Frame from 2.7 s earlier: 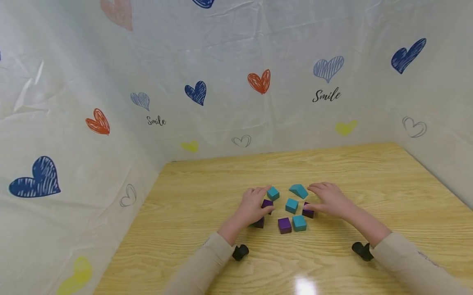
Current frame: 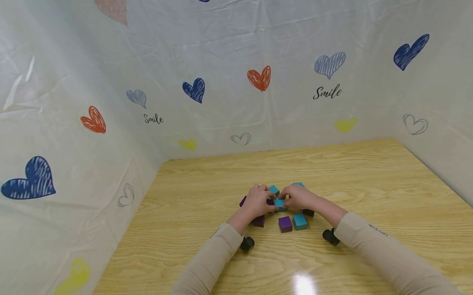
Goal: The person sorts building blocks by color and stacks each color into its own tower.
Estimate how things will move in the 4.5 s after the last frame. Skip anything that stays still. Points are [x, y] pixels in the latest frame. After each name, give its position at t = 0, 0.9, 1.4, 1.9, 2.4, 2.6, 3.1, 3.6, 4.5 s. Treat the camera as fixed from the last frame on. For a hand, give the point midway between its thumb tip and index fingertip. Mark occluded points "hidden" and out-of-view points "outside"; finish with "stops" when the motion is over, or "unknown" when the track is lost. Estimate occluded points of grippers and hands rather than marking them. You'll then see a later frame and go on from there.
teal cube block: [300, 221] [300, 221] [297, 217] [293, 203] stops
right hand: [279, 205] [298, 224] [296, 218] [291, 205] [292, 203] [291, 204] [290, 205] [290, 205] [285, 194]

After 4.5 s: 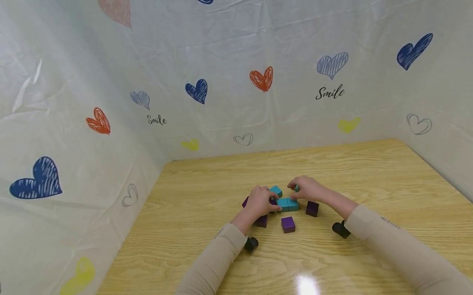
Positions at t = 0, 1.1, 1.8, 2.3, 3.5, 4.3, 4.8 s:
teal cube block: [276, 191] [276, 191] [282, 189] [288, 188] [292, 198] stops
right hand: [288, 194] [276, 192] [282, 189] [288, 190] [293, 199] stops

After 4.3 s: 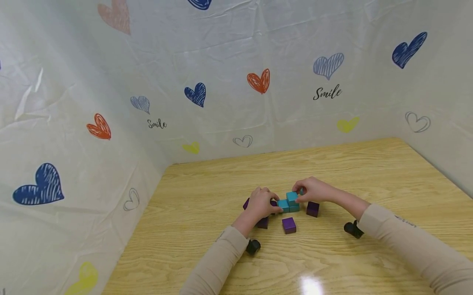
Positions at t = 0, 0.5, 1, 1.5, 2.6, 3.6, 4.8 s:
teal cube block: hidden hidden hidden [252, 220] [249, 218] [250, 218] [255, 203]
left hand: [280, 208] [280, 208] [280, 207] [274, 193] [246, 222] [245, 222] [251, 206]

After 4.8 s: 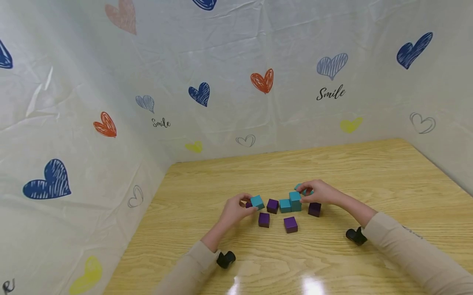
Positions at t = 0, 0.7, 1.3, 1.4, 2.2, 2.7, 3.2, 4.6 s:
teal cube block: [257, 202] [279, 197] [283, 199] stops
left hand: [254, 206] [276, 198] [281, 200] stops
right hand: [297, 199] [298, 199] [298, 199] [298, 199] [297, 199] [298, 194] [304, 188] [302, 185]

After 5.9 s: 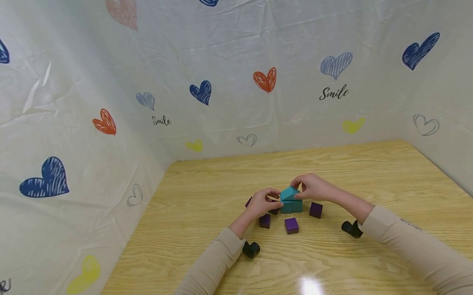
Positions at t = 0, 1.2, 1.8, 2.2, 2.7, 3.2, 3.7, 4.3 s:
left hand: [281, 201] [282, 201] [282, 201] [277, 197] [256, 193] [270, 216] [285, 226] [281, 224]
right hand: [292, 194] [298, 200] [298, 200] [298, 196] [303, 197] [297, 219] [293, 226] [289, 232]

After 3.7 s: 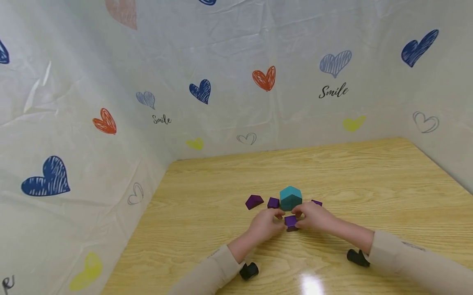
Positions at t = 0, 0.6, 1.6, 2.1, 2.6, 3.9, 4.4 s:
purple cube block: [291, 223] [287, 226] [282, 225] [281, 224] [279, 223] [269, 222] [272, 223]
left hand: [285, 224] [281, 222] [262, 220] [262, 221] [262, 226] stops
right hand: [293, 224] [289, 229] [283, 228] [282, 225] [279, 224] [269, 224] [272, 225]

